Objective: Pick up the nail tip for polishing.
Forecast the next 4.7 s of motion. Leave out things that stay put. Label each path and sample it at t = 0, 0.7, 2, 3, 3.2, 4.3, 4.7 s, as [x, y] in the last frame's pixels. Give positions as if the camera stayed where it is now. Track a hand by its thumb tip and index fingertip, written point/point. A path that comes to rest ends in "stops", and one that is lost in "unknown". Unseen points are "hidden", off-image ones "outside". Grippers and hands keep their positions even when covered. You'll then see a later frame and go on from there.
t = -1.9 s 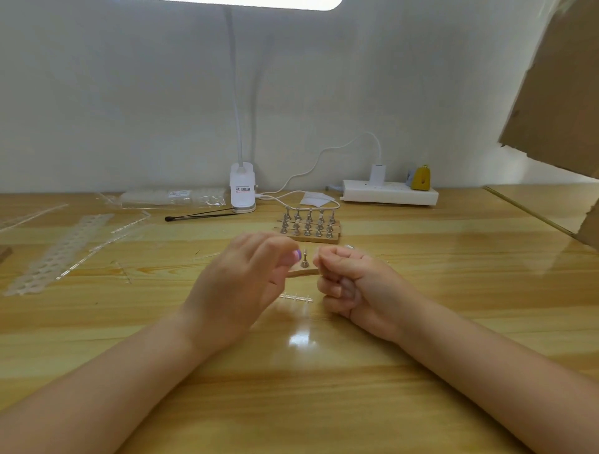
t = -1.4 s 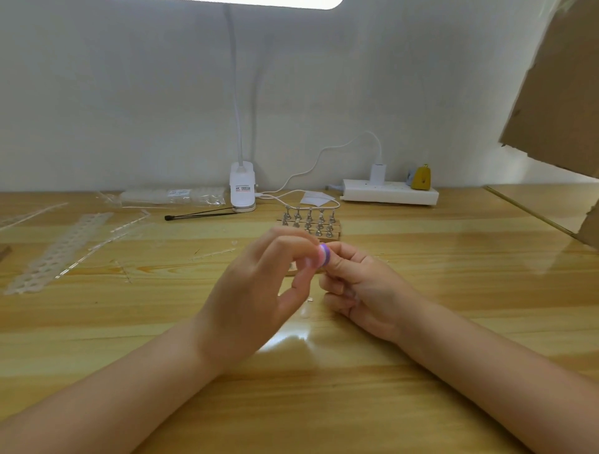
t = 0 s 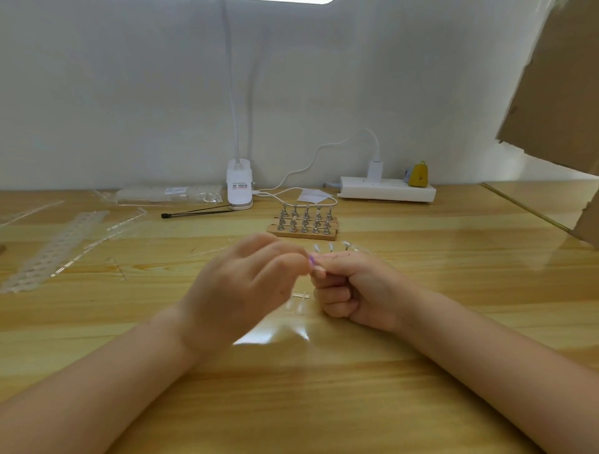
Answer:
clear nail tip: [317, 271] [314, 273] [314, 267] [314, 272] [318, 271] [301, 259] [305, 258]
left hand: [293, 265]/[307, 258] [290, 265]/[304, 257] [295, 261]/[307, 255] [294, 262]/[306, 254] [281, 264]/[299, 254] [278, 252]/[272, 241] [283, 264]/[279, 259]
right hand: [303, 267]/[322, 275] [303, 263]/[323, 279] [303, 254]/[318, 271] [302, 254]/[320, 274] [302, 252]/[321, 271] [297, 266]/[308, 269] [309, 265]/[309, 267]

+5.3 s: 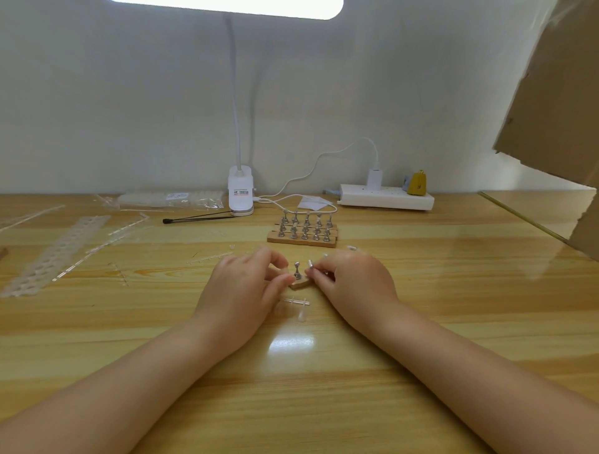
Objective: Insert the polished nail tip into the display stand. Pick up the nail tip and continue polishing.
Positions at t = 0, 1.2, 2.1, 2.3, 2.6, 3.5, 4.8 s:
strip of clear nail tips: [292, 306] [292, 306] [292, 306] [292, 306] [292, 306] [277, 305] [285, 314]
clear nail tip: [310, 264] [298, 266] [301, 276] [300, 278] [315, 251] [311, 260] [311, 260]
left hand: [292, 272]/[285, 264] [305, 271]/[302, 257] [304, 273]/[289, 290] [302, 274]/[292, 290] [280, 247]/[285, 262] [249, 237]/[267, 248] [275, 255]/[277, 248]
right hand: [307, 262]/[305, 268] [299, 274]/[295, 269] [304, 276]/[302, 275] [305, 276]/[303, 275] [313, 259]/[314, 261] [285, 311]/[290, 287] [294, 306]/[299, 295]

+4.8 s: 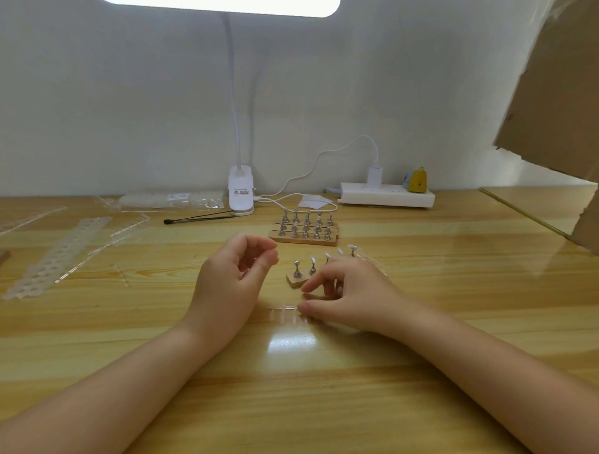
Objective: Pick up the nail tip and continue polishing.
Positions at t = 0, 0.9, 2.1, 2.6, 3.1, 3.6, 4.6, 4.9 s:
pink and purple nail buffer: hidden hidden [295, 260] [324, 273] [302, 252] [320, 268] [304, 256] [313, 263]
strip of clear nail tips: [285, 313] [299, 314] stops
clear nail tip: hidden [304, 271] [314, 263] [314, 266] [314, 269] [315, 270] stops
left hand: [275, 254]/[278, 247] [290, 268]/[287, 241] [286, 259]/[296, 248] [308, 267]/[318, 255] [294, 263]/[307, 254] [300, 267]/[317, 264] [291, 258]/[308, 256] [299, 261]/[318, 261]
right hand: [296, 304]/[300, 293] [301, 270]/[304, 275] [314, 262]/[313, 266] [314, 266]/[307, 269] [313, 266]/[316, 274] [311, 273]/[319, 280] [308, 266]/[320, 279] [309, 260]/[322, 275]

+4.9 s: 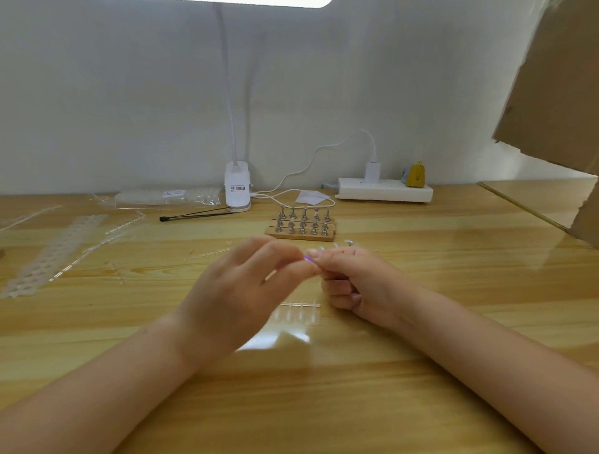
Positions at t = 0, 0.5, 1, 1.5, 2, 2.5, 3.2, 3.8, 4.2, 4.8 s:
pink and purple nail buffer: [309, 258] [334, 279] [302, 254] [322, 269] hidden hidden hidden hidden hidden hidden
wooden five-peg nail display stand: [335, 253] [335, 253] [335, 253] [335, 253] [335, 253] [335, 253] [335, 253] [306, 280] stops
clear nail tip: [314, 269] [314, 270] [314, 271] [316, 270] [317, 268] [309, 263] [305, 268] [297, 264] stops
left hand: [294, 257]/[314, 257] [308, 274]/[325, 271] [289, 265]/[309, 257] [295, 270]/[317, 264] [257, 250]/[267, 244] [312, 275]/[315, 260] [284, 264]/[285, 260] [293, 261]/[289, 254] [296, 264]/[295, 256] [296, 267]/[296, 257]
right hand: [305, 256]/[318, 271] [303, 259]/[318, 275] [306, 260]/[317, 275] [303, 265]/[315, 278] [308, 253]/[320, 270] [305, 252]/[291, 275] [301, 268]/[303, 276] [297, 267]/[295, 270] [298, 267]/[292, 267] [300, 269]/[295, 265]

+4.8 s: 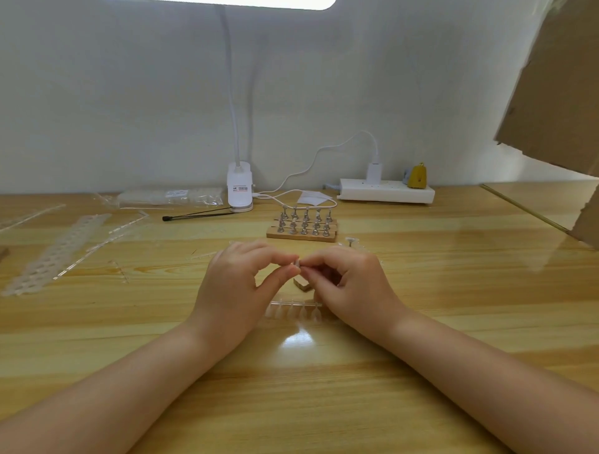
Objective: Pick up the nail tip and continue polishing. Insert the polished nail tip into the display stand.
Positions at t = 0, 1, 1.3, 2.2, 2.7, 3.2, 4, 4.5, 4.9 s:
wooden five-peg nail display stand: [309, 283] [309, 283] [309, 283] [330, 268] [325, 273] [340, 228] [556, 219] [567, 219] [566, 215]
clear nail tip: hidden hidden hidden [318, 260] [308, 259] [323, 210] hidden hidden hidden
clear nail tip: [297, 263] [297, 275] [305, 259] [303, 266] [290, 262] [307, 205] hidden hidden hidden
left hand: [298, 266]/[298, 256] [295, 270]/[297, 275] [279, 246]/[286, 258] [281, 259]/[287, 258] [282, 259]/[284, 250] [280, 250]/[284, 237] [400, 256]/[378, 269] [399, 260]/[381, 274] [400, 260]/[381, 274]
right hand: [302, 268]/[297, 264] [302, 277]/[301, 278] [303, 266]/[303, 272] [356, 259]/[357, 243] [344, 269]/[355, 257] [369, 238]/[382, 232] [549, 227]/[575, 237] [528, 230]/[566, 249] [528, 229]/[529, 236]

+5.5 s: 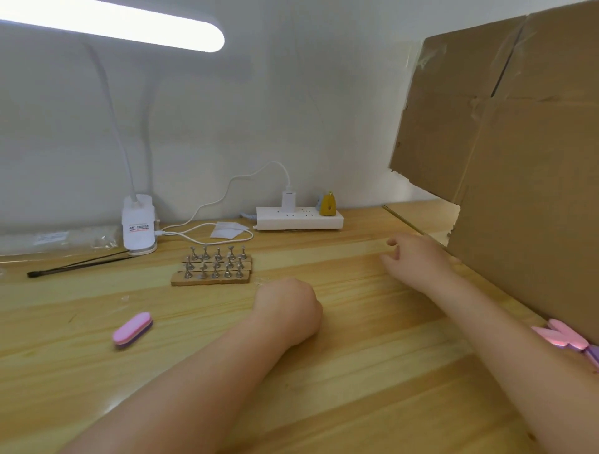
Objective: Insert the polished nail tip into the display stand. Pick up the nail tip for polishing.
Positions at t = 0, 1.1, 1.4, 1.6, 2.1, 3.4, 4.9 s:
wooden five-peg nail display stand: [212, 279] [209, 283] [212, 310] [216, 318] [208, 326] stops
strip of clear nail tips: [204, 376] [204, 376] [204, 376] [204, 376] [210, 354] [201, 328] [204, 344]
left hand: [307, 294]/[296, 312] [140, 313]/[137, 309] [151, 326]/[158, 318] [202, 370]/[199, 352] [198, 342]/[189, 356] [185, 326]/[190, 327] [196, 337]/[199, 338]
right hand: [387, 251]/[393, 239] [233, 281]/[245, 272] [242, 297]/[244, 288] [245, 308]/[249, 298] [231, 308]/[250, 314] [196, 342]/[203, 361] [195, 334]/[190, 356]

